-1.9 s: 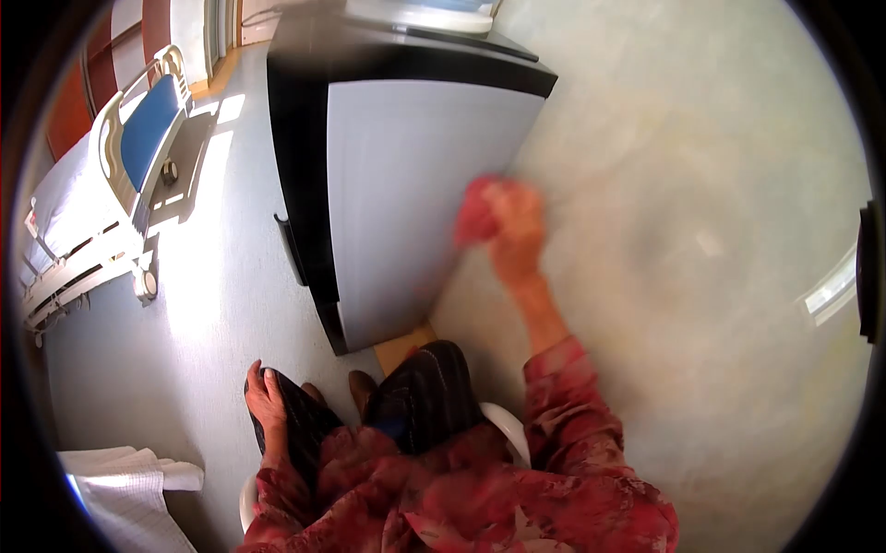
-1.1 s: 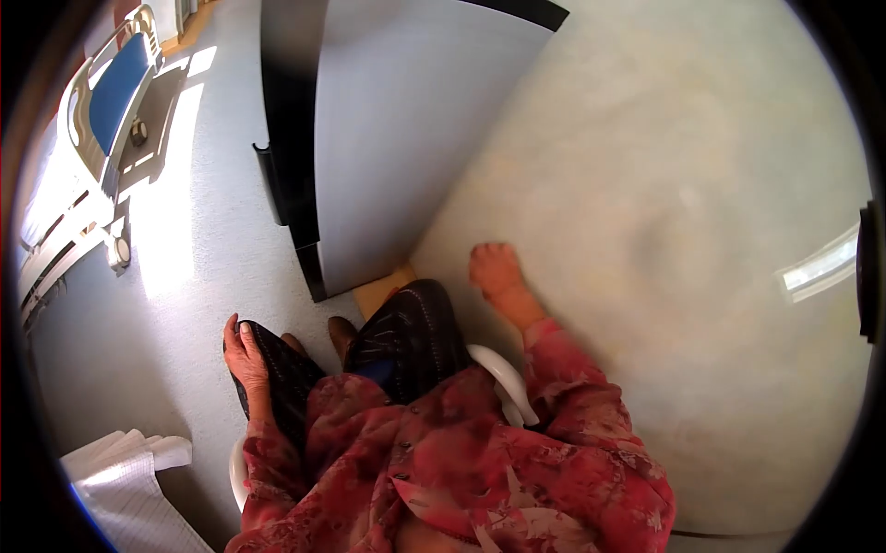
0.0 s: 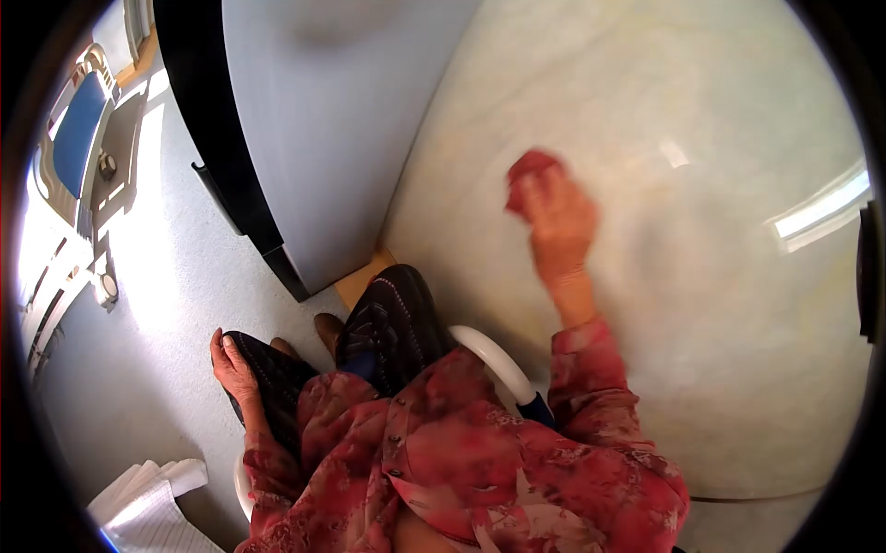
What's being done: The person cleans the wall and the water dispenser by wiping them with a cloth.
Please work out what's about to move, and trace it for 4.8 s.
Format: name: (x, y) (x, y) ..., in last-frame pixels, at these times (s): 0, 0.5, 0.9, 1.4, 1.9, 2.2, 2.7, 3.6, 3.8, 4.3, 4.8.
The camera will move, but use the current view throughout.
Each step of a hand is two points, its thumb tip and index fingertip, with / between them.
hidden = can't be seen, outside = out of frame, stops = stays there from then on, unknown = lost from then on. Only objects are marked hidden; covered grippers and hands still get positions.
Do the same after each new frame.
red cleaning cloth: (532, 180) (516, 222) (495, 290) (513, 247) hidden hidden hidden (755, 199) (788, 32) (614, 340) (705, 379)
left hand: (226, 338)/(219, 329) (223, 340)/(218, 332) (254, 320)/(257, 316) (518, 240)/(509, 220) (795, 104)/(809, 65) unknown
right hand: (537, 204)/(534, 182) (527, 242)/(520, 223) (491, 308)/(492, 284) (502, 320)/(520, 285) (483, 366)/(480, 337) (466, 356)/(460, 338) (451, 341)/(436, 338) (479, 367)/(480, 344) (486, 370)/(485, 345) (498, 365)/(497, 344) (498, 363)/(493, 342)

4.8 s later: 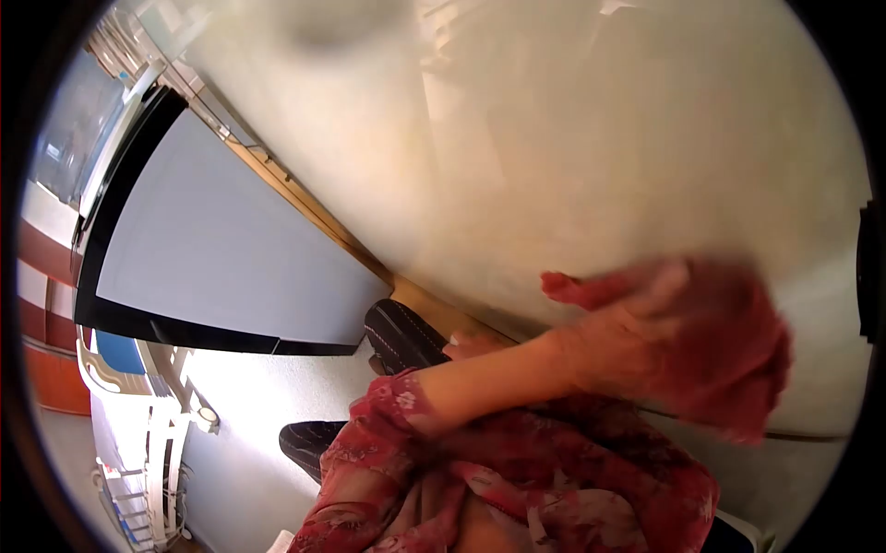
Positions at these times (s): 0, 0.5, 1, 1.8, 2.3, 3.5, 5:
red cleaning cloth: (699, 339) (604, 344) (396, 260) (590, 281) (282, 133) hidden hidden
left hand: (650, 353)/(665, 334) (570, 361)/(579, 352) (393, 247)/(383, 238) (579, 337)/(595, 320) (341, 159)/(307, 140) unknown

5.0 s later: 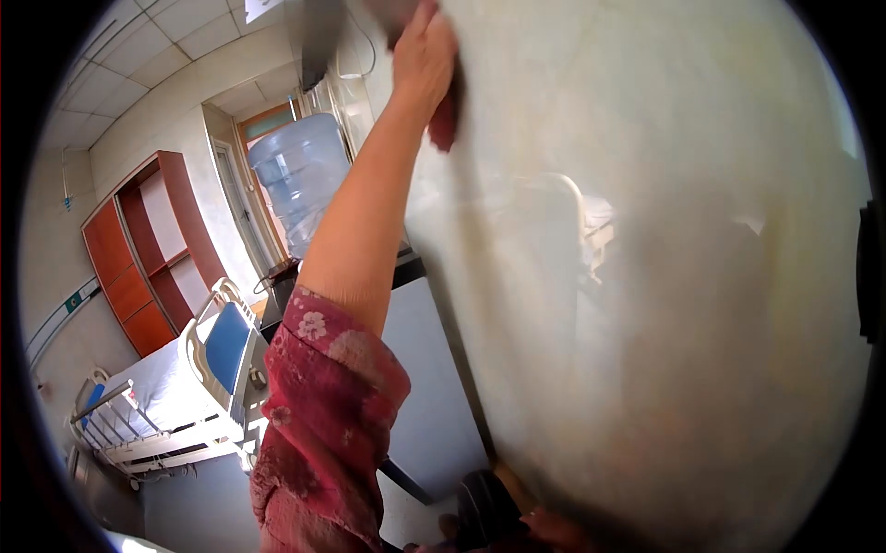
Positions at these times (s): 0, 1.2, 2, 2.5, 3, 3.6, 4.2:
red cleaning cloth: (438, 76) (635, 475) (714, 470) (782, 454) (762, 395) (614, 466) (555, 337)
left hand: (443, 18)/(447, 10) (596, 496)/(613, 496) (556, 181)/(535, 129) (736, 497)/(759, 474) (707, 406)/(738, 401) (595, 481)/(605, 478) (547, 360)/(548, 350)
right hand: (528, 531)/(521, 516) (524, 530)/(519, 511) (524, 528)/(524, 519) (528, 527)/(528, 520) (529, 530)/(529, 523) (522, 508)/(525, 499) outside/(586, 545)

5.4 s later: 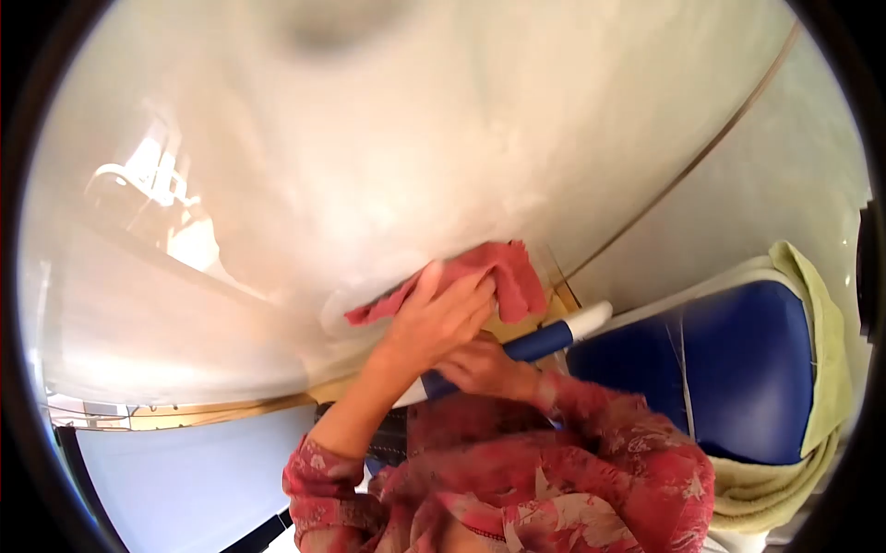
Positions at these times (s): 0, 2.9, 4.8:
red cleaning cloth: (471, 281) hidden (415, 349)
left hand: (473, 309)/(489, 290) (343, 502)/(340, 505) (333, 515)/(339, 518)

